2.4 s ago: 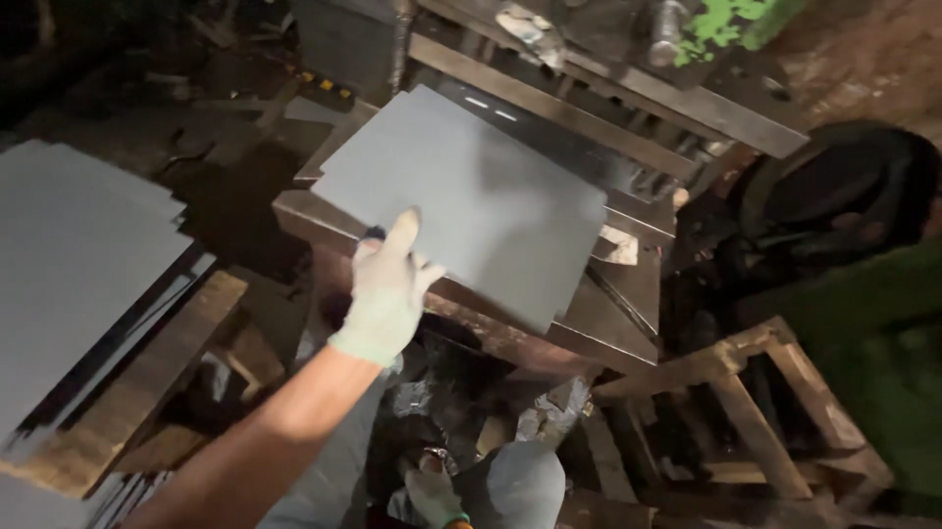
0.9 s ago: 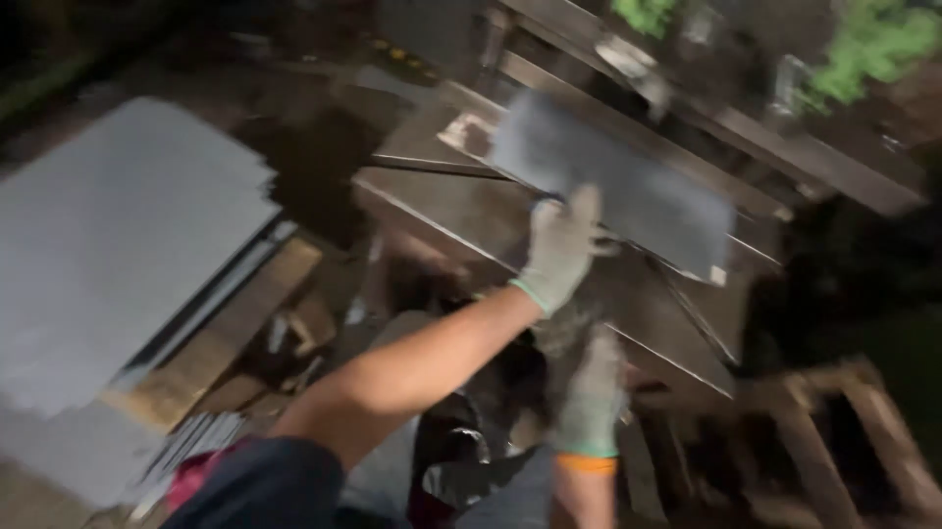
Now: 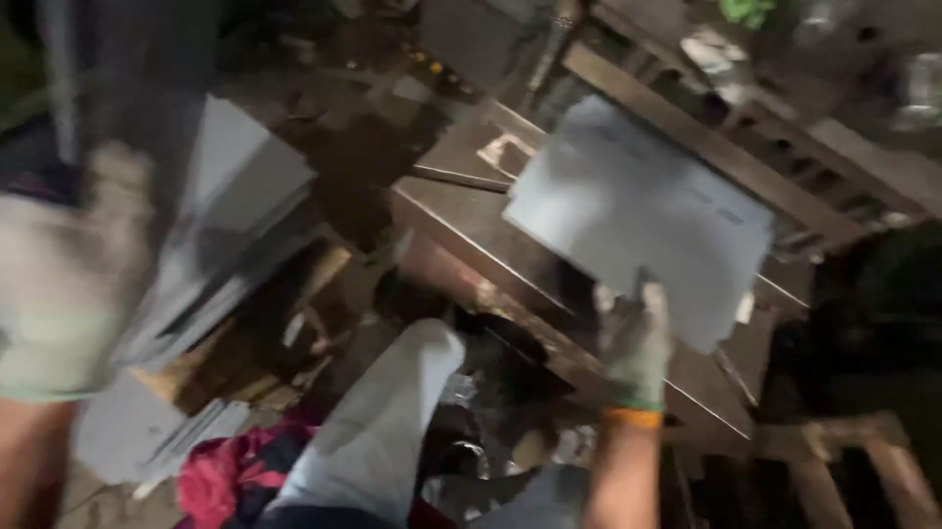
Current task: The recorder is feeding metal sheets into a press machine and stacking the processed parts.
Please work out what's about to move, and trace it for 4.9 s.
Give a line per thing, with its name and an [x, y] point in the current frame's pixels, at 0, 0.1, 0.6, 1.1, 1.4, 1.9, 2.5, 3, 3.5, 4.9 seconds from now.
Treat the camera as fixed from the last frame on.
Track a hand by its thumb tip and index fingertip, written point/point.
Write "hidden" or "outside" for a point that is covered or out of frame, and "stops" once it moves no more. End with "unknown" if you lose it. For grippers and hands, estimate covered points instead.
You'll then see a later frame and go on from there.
gray notched metal sheet: [640, 220] [623, 260] [555, 338] [562, 364] [550, 396] [540, 301] [678, 208] [676, 215] [698, 231] [698, 231]
gray notched metal sheet: [130, 132] [213, 149] [672, 208] [682, 202] [685, 218] [698, 209] [533, 338] [528, 364] [506, 342] [667, 210]
left hand: [204, 190]/[193, 182] [226, 171]/[233, 174] [636, 222]/[619, 225] [651, 216]/[634, 228] [646, 214]/[636, 228] [493, 253]/[501, 274] [660, 228]/[652, 234] [659, 229]/[649, 238] [515, 281]/[508, 295] [653, 224]/[637, 223]
right hand: [654, 288]/[646, 273] [631, 334]/[623, 311] [561, 410]/[570, 388] [559, 445]/[564, 417] [574, 475]/[580, 448] [727, 290]/[680, 263] [565, 424]/[548, 398] [556, 454]/[546, 431] [700, 349]/[650, 327] [652, 361]/[624, 337]

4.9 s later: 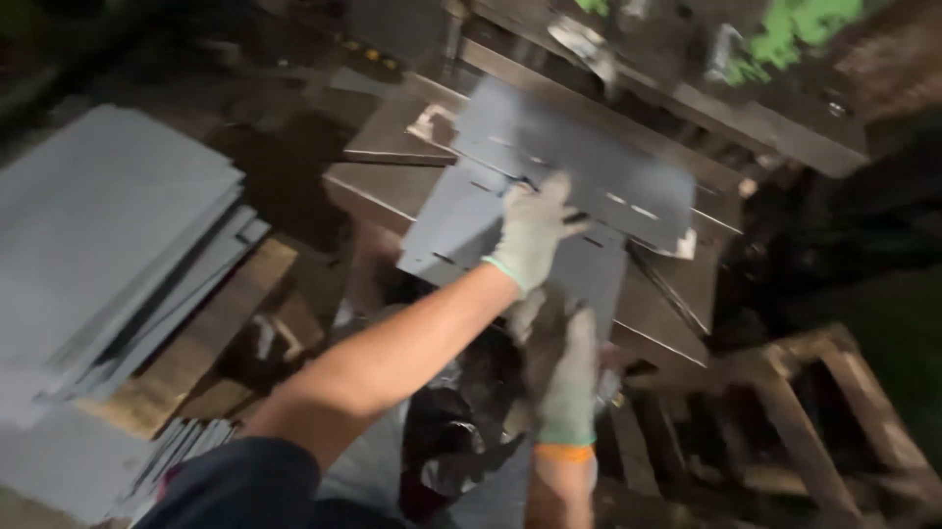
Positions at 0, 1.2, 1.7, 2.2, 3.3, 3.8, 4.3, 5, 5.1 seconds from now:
gray notched metal sheet: [577, 165] [496, 269] [585, 275] stops
gray notched metal sheet: [103, 228] [139, 160] [562, 171] [581, 169] [571, 160] [559, 256] [535, 305] [497, 332] [497, 333]
gray notched metal sheet: hidden hidden [144, 233] [144, 233] [144, 233] outside [30, 266] [562, 176] [583, 169]
left hand: [562, 178]/[550, 181] [89, 149]/[112, 177] [526, 188]/[515, 199] [556, 183]/[542, 197] [194, 272]/[121, 228] [214, 253]/[153, 195] [173, 241]/[157, 213] [500, 177]/[496, 187] [530, 171]/[522, 184]
right hand: [581, 308]/[554, 292] [550, 335]/[543, 311] [503, 365]/[495, 340] [502, 358]/[498, 341] [589, 210]/[571, 200] [572, 311]/[559, 301] [539, 357]/[527, 350] [514, 419]/[522, 391] [499, 424]/[520, 397]

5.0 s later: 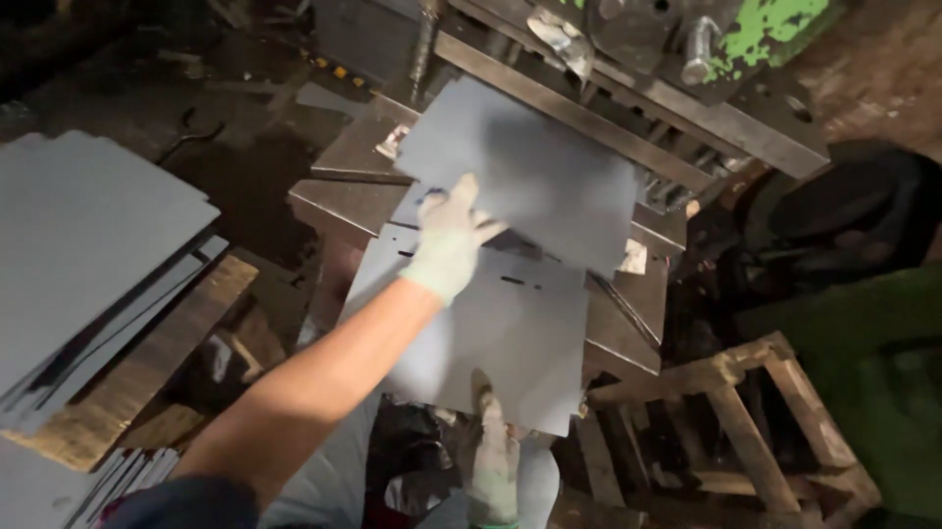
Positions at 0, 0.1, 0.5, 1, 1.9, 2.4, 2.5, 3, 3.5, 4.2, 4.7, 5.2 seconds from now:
gray notched metal sheet: [468, 331] [468, 332] [457, 341] [463, 362] [545, 180] [546, 181] [543, 184] [563, 183] [474, 285] [464, 265] [464, 265] hidden
gray notched metal sheet: [523, 176] [541, 171] [542, 181] [545, 184] [466, 334] [454, 364] [448, 369] [425, 296] [516, 175] [539, 183] [542, 182] [520, 258]
left hand: [467, 180]/[463, 191] [495, 175]/[488, 188] [499, 178]/[492, 193] [491, 187]/[472, 209] [506, 188]/[500, 194] [516, 189]/[513, 200] [515, 188]/[509, 200] [410, 257]/[408, 276] [480, 188]/[475, 195] [528, 199]/[518, 206] [481, 193]/[490, 200] [151, 301]/[113, 262]
right hand: [486, 413]/[493, 387] [472, 420]/[491, 393] [461, 434]/[482, 404] [514, 440]/[516, 411] [501, 398]/[490, 374] [490, 446]/[476, 417] [490, 449]/[477, 420] [587, 281]/[552, 267] [507, 345]/[489, 328] [500, 344]/[486, 349] [568, 246]/[563, 234] [542, 304]/[533, 292]

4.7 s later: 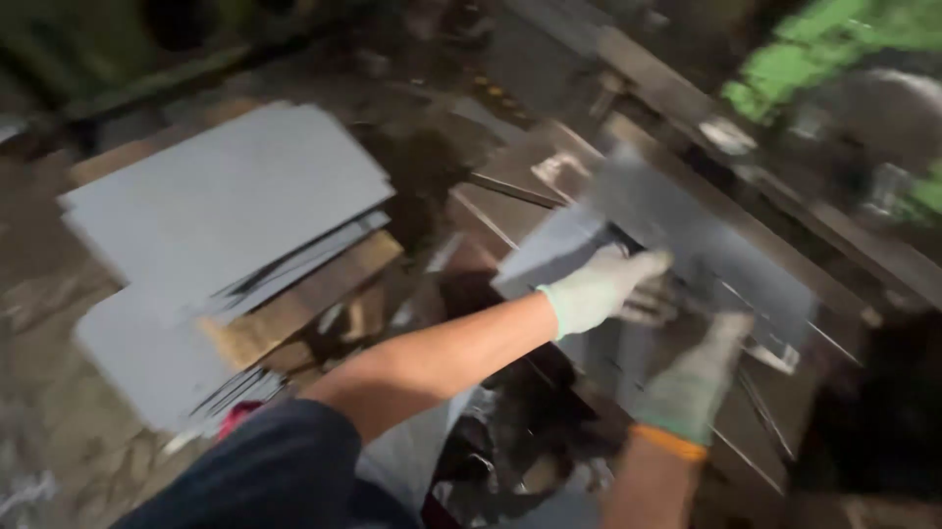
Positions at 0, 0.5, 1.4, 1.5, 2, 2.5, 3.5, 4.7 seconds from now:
gray notched metal sheet: [699, 250] [648, 318] [607, 324] stops
gray notched metal sheet: [228, 206] [228, 206] [228, 206] [228, 206] [228, 206] [227, 200] [237, 222] [697, 263]
left hand: [637, 245]/[641, 253] [326, 253]/[313, 215] [325, 256]/[271, 198] [322, 259]/[271, 200] [315, 265]/[276, 212] [319, 270]/[280, 222] [288, 291]/[286, 250] [661, 267]/[646, 278]
right hand: [713, 325]/[708, 310] [663, 376]/[655, 359] [607, 401]/[583, 386] [602, 402]/[576, 384] [422, 277]/[418, 272] [396, 218]/[400, 216] [468, 341]/[453, 339] [467, 467]/[471, 467]

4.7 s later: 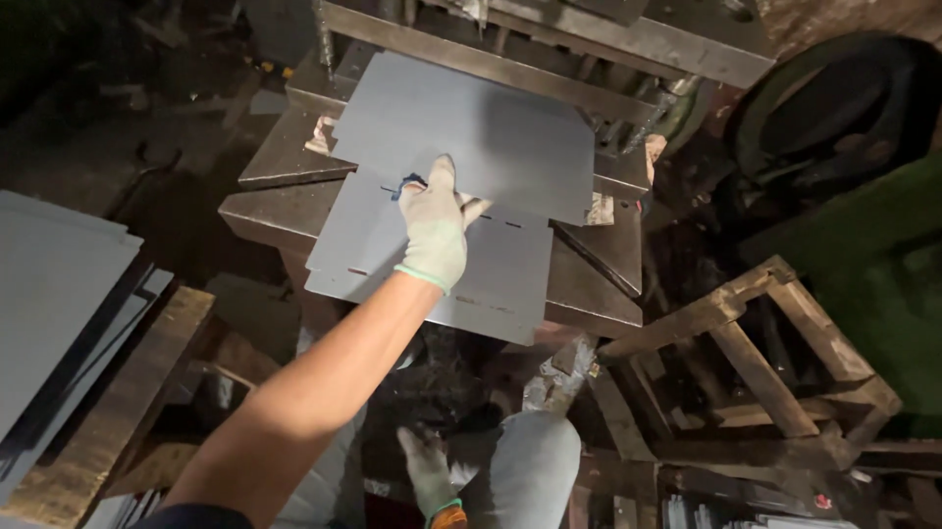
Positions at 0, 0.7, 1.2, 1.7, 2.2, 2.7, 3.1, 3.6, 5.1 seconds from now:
gray notched metal sheet: [464, 140] [459, 147] [453, 140] [434, 232] [415, 322] [410, 355] [365, 332] [341, 205] [462, 141]
gray notched metal sheet: [52, 301] [52, 301] outside [92, 195] [464, 125] [467, 141] [464, 154] [496, 135] [365, 339]
left hand: [444, 160]/[441, 178] [408, 156]/[416, 165] [65, 346]/outside [71, 232]/[109, 278] [452, 146]/[451, 164] [447, 149]/[444, 168] [345, 264]/[340, 287] [251, 180]/[270, 176] [374, 256]/[358, 276]
right hand: [409, 434]/[416, 431] [510, 226]/[486, 214] [498, 176]/[479, 167] unknown

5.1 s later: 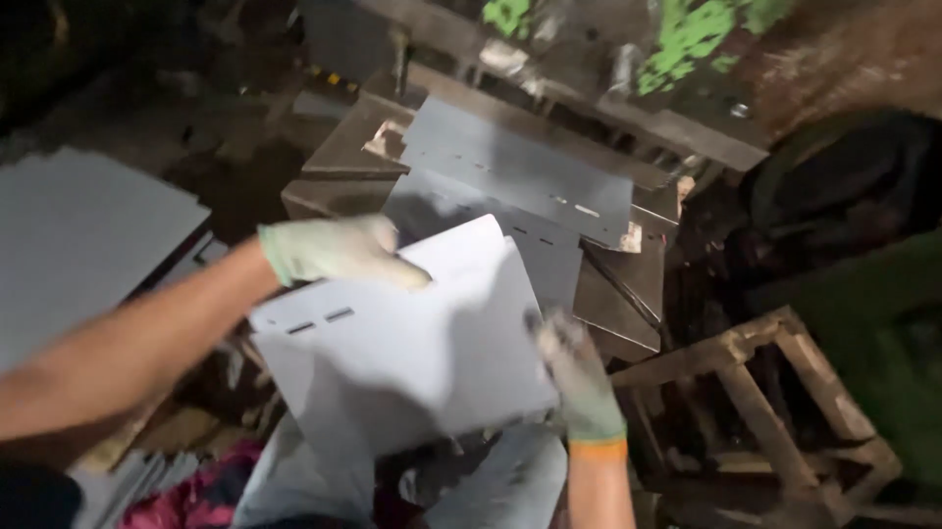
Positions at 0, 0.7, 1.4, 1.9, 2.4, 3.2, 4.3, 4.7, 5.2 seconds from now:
gray notched metal sheet: [518, 173] [448, 280] [457, 270] [457, 270] hidden hidden hidden hidden hidden
gray notched metal sheet: [405, 341] [504, 169] [504, 174] [514, 181] [460, 289] [456, 289] [456, 289] [456, 289] hidden
gray notched metal sheet: [81, 242] [81, 242] [81, 242] [81, 242] outside [493, 192] [529, 213] [506, 200] [471, 289]
gray notched metal sheet: hidden hidden hidden hidden hidden [66, 278] [66, 278] outside [103, 227]
left hand: [426, 265]/[403, 283] [472, 182]/[465, 185] [492, 187]/[490, 197] [354, 218]/[353, 228] [52, 326]/[30, 302] [467, 203]/[465, 214] [338, 240]/[329, 266] [83, 387]/[32, 345] [19, 291]/[43, 327]
right hand: [547, 330]/[547, 319] [486, 348]/[468, 344] [489, 348]/[475, 334] [546, 218]/[522, 216] [503, 338]/[489, 324] [483, 368]/[466, 349] [583, 238]/[566, 228] [551, 229]/[526, 217] [523, 346]/[522, 319]

